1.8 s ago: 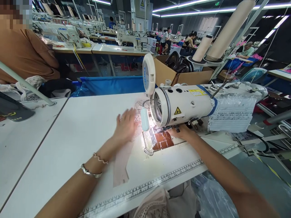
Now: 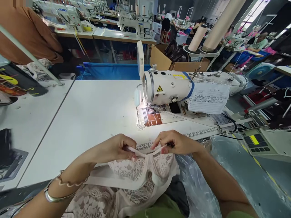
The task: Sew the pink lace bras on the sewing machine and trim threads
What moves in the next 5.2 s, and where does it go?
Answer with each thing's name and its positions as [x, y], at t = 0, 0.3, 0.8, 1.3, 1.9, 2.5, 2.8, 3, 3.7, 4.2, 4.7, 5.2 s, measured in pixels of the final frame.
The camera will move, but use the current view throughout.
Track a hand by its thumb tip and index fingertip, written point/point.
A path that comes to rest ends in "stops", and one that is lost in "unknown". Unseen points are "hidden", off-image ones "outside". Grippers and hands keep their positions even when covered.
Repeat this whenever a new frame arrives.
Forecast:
pink lace bra: [145, 170] [146, 170] [150, 179] [152, 178] [193, 181] [164, 172] [163, 170] [166, 173] [163, 165] [166, 172] [169, 172] [170, 171]
black thread snips: [170, 144] [173, 139] [176, 139] [176, 138] [242, 164] [179, 161] [178, 161] [200, 169] [204, 150] [202, 153] [199, 154] [203, 152]
left hand: [139, 158]/[125, 157] [134, 145]/[120, 151] [133, 144]/[122, 152] [135, 147]/[122, 153] [155, 134]/[153, 131] [163, 152]/[165, 153] [161, 152]/[166, 154] [159, 148]/[162, 149] [152, 143]/[154, 143] [173, 160]/[175, 151] [177, 152]/[172, 160] [179, 151]/[170, 158]
right hand: [160, 154]/[167, 155] [165, 146]/[174, 146] [175, 144]/[177, 150] [177, 143]/[179, 150] [227, 179]/[223, 182] [170, 156]/[166, 157] [178, 151]/[171, 153] [187, 170]/[189, 174] [190, 144]/[191, 143] [187, 157]/[189, 159] [185, 156]/[187, 154] [190, 149]/[196, 154]

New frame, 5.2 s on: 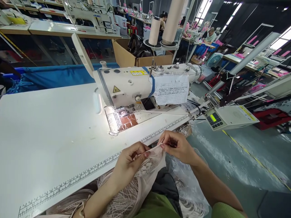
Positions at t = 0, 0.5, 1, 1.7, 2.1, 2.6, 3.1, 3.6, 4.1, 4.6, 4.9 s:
pink lace bra: [142, 176] [143, 174] [142, 169] [143, 167] [141, 166] [141, 165] [142, 165] [140, 167] [146, 169] [153, 170] [153, 171]
black thread snips: [172, 144] [171, 143] [193, 139] [199, 139] [189, 138] [186, 139] [183, 139] [184, 138] [193, 141] [175, 144] [173, 143]
left hand: [149, 151]/[143, 161] [150, 151]/[147, 159] [136, 152]/[136, 154] [140, 150]/[139, 150] [136, 149]/[135, 150] [131, 149]/[128, 149] [129, 149]/[127, 147] [130, 149]/[128, 148] [145, 151]/[148, 144] [157, 146]/[158, 154] [159, 147]/[159, 152]
right hand: [160, 145]/[167, 148] [156, 146]/[160, 147] [178, 135]/[178, 137] [182, 133]/[183, 135] [176, 136]/[176, 135] [174, 139]/[177, 139] [172, 137]/[176, 139] [174, 137]/[174, 140] [176, 147]/[178, 148] [164, 146]/[165, 148] [162, 142]/[163, 146]

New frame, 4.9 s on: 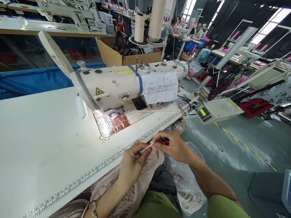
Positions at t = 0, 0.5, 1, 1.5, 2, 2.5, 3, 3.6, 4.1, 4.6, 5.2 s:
black thread snips: [165, 142] [160, 144] [160, 144] [153, 144] [153, 145] [156, 143] [161, 147] [160, 147] [162, 143] [163, 145] [162, 142]
right hand: [154, 142]/[155, 145] [151, 147]/[152, 146] [150, 145]/[153, 146] [152, 143]/[151, 145] [149, 148]/[152, 147] [150, 146]/[153, 145] [150, 148]/[153, 147] [145, 150]/[150, 149] [151, 143]/[154, 149] [150, 145]/[152, 147] [150, 143]/[152, 146]

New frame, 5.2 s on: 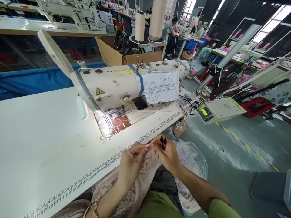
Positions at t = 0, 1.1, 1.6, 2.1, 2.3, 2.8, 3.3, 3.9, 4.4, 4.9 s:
pink lace bra: [143, 173] [142, 173] [142, 173] [142, 173] [141, 173] [141, 173] [142, 174] [143, 174] [140, 171] [136, 168]
black thread snips: [163, 142] [152, 145] [151, 146] [156, 145] [151, 146] [152, 145] [158, 142] [161, 144] [196, 140] [180, 135]
left hand: [150, 145]/[152, 147] [151, 148]/[152, 150] [151, 149]/[152, 150] [151, 149]/[153, 151] [151, 149]/[153, 152] [151, 149]/[152, 152] [152, 148]/[152, 152] [151, 149]/[147, 149] [134, 149]/[133, 151] [130, 149]/[127, 151]
right hand: [151, 143]/[153, 146] [150, 147]/[152, 147] [148, 150]/[150, 147] [149, 149]/[151, 147] [148, 151]/[151, 146] [150, 149]/[152, 146] [154, 141]/[152, 143] [149, 144]/[153, 147] [184, 134]/[183, 137] [171, 136]/[172, 135]

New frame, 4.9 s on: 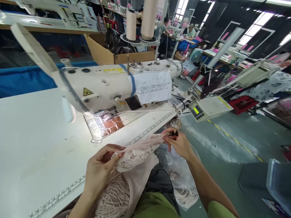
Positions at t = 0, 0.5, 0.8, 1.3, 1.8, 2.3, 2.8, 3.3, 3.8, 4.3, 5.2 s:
pink lace bra: [130, 170] [132, 166] [129, 169] [144, 174] [147, 171] [143, 172] [139, 173] [142, 171] [143, 171] [143, 171] [151, 165]
black thread snips: [174, 134] [179, 132] [184, 132] [164, 145] [163, 144] [166, 137] [160, 148] [168, 156] [169, 148] [166, 150] [175, 150]
left hand: [124, 151]/[120, 152] [120, 148]/[117, 150] [123, 150]/[118, 152] [148, 150]/[150, 150] [150, 147]/[150, 155] [150, 145]/[151, 148] [146, 142]/[146, 145] [143, 138]/[141, 144] [142, 140]/[141, 147] [145, 144]/[145, 146] [145, 151]/[151, 138]
right hand: [164, 135]/[165, 134] [166, 134]/[167, 136] [169, 134]/[170, 135] [155, 148]/[157, 150] [153, 147]/[154, 148] [154, 138]/[154, 144] [151, 151]/[149, 149] [161, 166]/[168, 163] [160, 147]/[160, 153] [155, 148]/[161, 158] [163, 150]/[165, 162]

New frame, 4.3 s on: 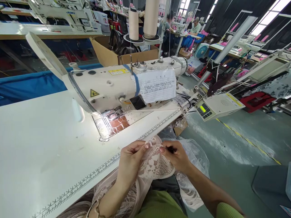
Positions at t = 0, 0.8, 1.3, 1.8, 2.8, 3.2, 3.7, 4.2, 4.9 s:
pink lace bra: [148, 170] [156, 164] [136, 189] [119, 210] [130, 198] [127, 202] stops
black thread snips: [171, 149] [180, 149] [155, 165] [152, 163] [145, 162] [142, 161] [140, 154] [131, 159] [132, 155]
left hand: [150, 143]/[150, 145] [150, 150]/[155, 138] unknown
right hand: [160, 147]/[166, 158] [168, 150]/[170, 161] [159, 186]/[141, 178] [143, 174]/[153, 172] [155, 163]/[160, 166] [132, 165]/[136, 166] [136, 156]/[141, 159] [129, 162]/[134, 158] [132, 153]/[133, 155]

